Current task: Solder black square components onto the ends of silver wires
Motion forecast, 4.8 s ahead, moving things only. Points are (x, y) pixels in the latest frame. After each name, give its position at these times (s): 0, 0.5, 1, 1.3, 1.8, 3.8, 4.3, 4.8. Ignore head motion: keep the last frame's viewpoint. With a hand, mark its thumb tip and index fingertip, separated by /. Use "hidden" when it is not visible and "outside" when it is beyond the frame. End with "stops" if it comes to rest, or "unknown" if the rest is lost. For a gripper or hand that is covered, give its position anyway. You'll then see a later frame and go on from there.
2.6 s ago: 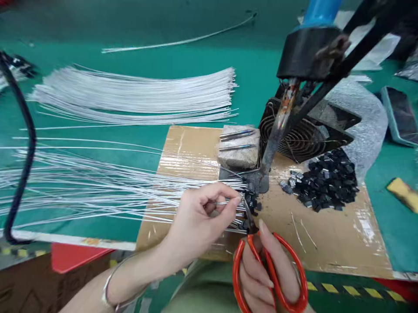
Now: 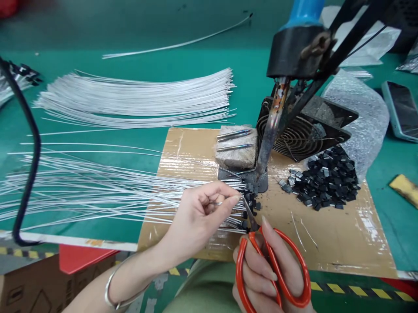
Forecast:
silver wire pair with black square end: (223, 203) (224, 203) (224, 203) (224, 203) (224, 204) (229, 191) (231, 193) (230, 186)
left hand: (241, 197)/(239, 204) (238, 199)/(241, 205) (239, 199)/(242, 205) (238, 200)/(242, 204) (240, 201)/(240, 207) (253, 185)/(246, 195) (254, 190)/(246, 198) (252, 182)/(245, 191)
right hand: (264, 220)/(267, 275) (265, 219)/(277, 274) (271, 212)/(276, 273) (262, 218)/(273, 272) (270, 218)/(275, 273) (404, 245)/(324, 240) (309, 215)/(263, 224) (268, 195)/(268, 211)

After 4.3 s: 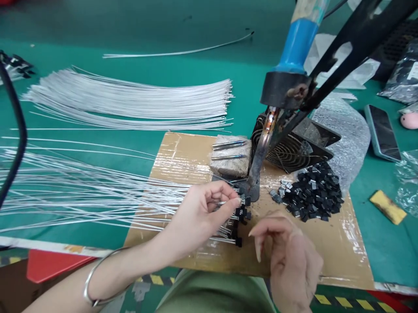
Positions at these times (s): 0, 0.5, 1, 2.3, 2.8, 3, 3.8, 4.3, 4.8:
silver wire pair with black square end: (222, 203) (222, 196) (225, 189) (225, 188) (225, 189) (225, 190) (225, 193) stops
thin solder wire: hidden (275, 240) (284, 234) (284, 237) (284, 239) stops
left hand: (245, 200)/(237, 208) (243, 193)/(236, 201) (247, 191)/(238, 194) (248, 188)/(239, 195) (247, 193)/(240, 195) (247, 189)/(240, 195) (248, 189)/(240, 198) stops
right hand: (294, 228)/(251, 235) (258, 206)/(257, 222) (267, 202)/(267, 218) (268, 204)/(266, 222) (268, 203)/(267, 222) (267, 206)/(267, 222) stops

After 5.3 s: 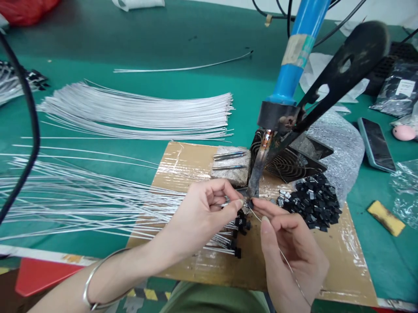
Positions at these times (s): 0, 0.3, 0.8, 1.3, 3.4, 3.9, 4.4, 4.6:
thin solder wire: (281, 252) (281, 252) (282, 253) (281, 252) hidden hidden (330, 244) (331, 244)
left hand: (248, 201)/(240, 210) (247, 200)/(240, 209) (246, 201)/(238, 208) (246, 201)/(239, 210) (175, 145)/(178, 138) (176, 126)/(172, 130) (190, 129)/(188, 133) (201, 135)/(201, 139)

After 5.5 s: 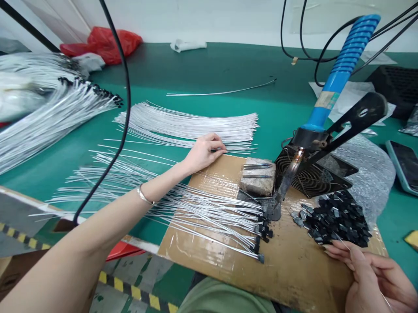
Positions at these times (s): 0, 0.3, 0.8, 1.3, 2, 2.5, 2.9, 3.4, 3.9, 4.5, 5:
silver wire pair: hidden hidden (165, 135) (163, 153) (171, 177) (179, 189) (181, 188) (184, 188) (187, 185) (188, 182) (188, 189)
thin solder wire: (359, 263) (359, 264) (358, 264) (330, 268) (285, 274) (291, 273) (297, 263) (291, 268) (295, 275) (292, 285) (284, 281)
left hand: (225, 149)/(225, 153) (225, 147)/(224, 151) (214, 130)/(212, 132) (218, 167)/(212, 172) (230, 218)/(220, 227) (233, 224)/(230, 224) (256, 248)/(265, 237) (258, 230)/(252, 242) (257, 233)/(257, 246) (257, 232)/(257, 246) (263, 236)/(255, 246)
right hand: (347, 244)/(354, 260) (346, 242)/(353, 258) (343, 243)/(352, 259) (364, 253)/(350, 264) (256, 237)/(255, 255) (263, 236)/(263, 262) (269, 234)/(272, 260) (267, 237)/(265, 259) (271, 240)/(269, 258) (267, 252)/(264, 265) (264, 261)/(262, 265)

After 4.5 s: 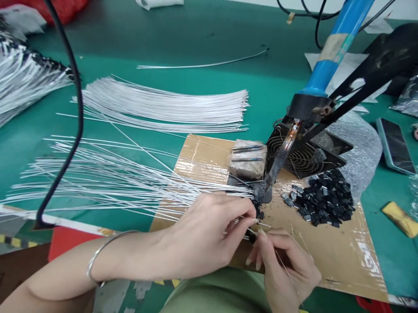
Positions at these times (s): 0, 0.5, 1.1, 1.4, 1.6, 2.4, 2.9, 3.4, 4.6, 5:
silver wire pair: (167, 170) (168, 177) (168, 173) (170, 178) (175, 180) (177, 195) stops
thin solder wire: (282, 263) (274, 260) (285, 255) (283, 250) (303, 244) (290, 236) (290, 228) (290, 229) (291, 234) (289, 234)
left hand: (248, 216)/(247, 230) (254, 220)/(246, 231) (253, 227)/(246, 237) (255, 223)/(249, 232) (256, 212)/(249, 221) (253, 205)/(247, 217) (252, 206)/(246, 217) (248, 205)/(245, 214) (255, 205)/(249, 212) (253, 203)/(248, 212)
right hand: (258, 235)/(255, 247) (255, 243)/(253, 247) (263, 226)/(261, 246) (269, 221)/(259, 237) (310, 222)/(271, 216) (263, 212)/(255, 210) (264, 211)/(258, 215) (265, 209)/(256, 212) (268, 208)/(257, 213) (264, 210)/(257, 209)

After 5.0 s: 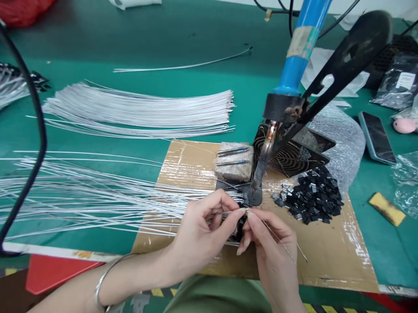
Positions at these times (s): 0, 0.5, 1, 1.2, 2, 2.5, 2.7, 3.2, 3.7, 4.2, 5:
silver wire pair: (155, 210) (155, 211) (155, 211) (155, 211) (156, 206) (156, 205) (155, 206) (155, 208) (154, 209) (162, 207) (164, 206)
thin solder wire: (278, 239) (281, 236) (281, 236) (279, 238) (304, 253) (301, 262) (310, 273) (295, 279) (290, 273) (292, 254) (286, 242)
black square component: hidden hidden hidden hidden (278, 203) (269, 218) (265, 224) (262, 227) (258, 224) (252, 220) (252, 215)
left hand: (240, 209)/(237, 218) (239, 212)/(236, 221) (238, 210)/(235, 220) (238, 210)/(235, 219) (241, 208)/(241, 213) (241, 209)/(240, 213) (241, 209)/(238, 212) (242, 207)/(237, 214) (242, 210)/(238, 215) (250, 216)/(246, 225) (251, 214)/(246, 220)
right hand: (252, 216)/(244, 215) (252, 217)/(248, 222) (253, 217)/(247, 221) (252, 216)/(246, 218) (275, 201)/(277, 200) (273, 214)/(276, 216) (272, 223)/(273, 223) (263, 226)/(264, 227) (269, 222)/(267, 222) (258, 215)/(252, 216) (284, 221)/(269, 199)

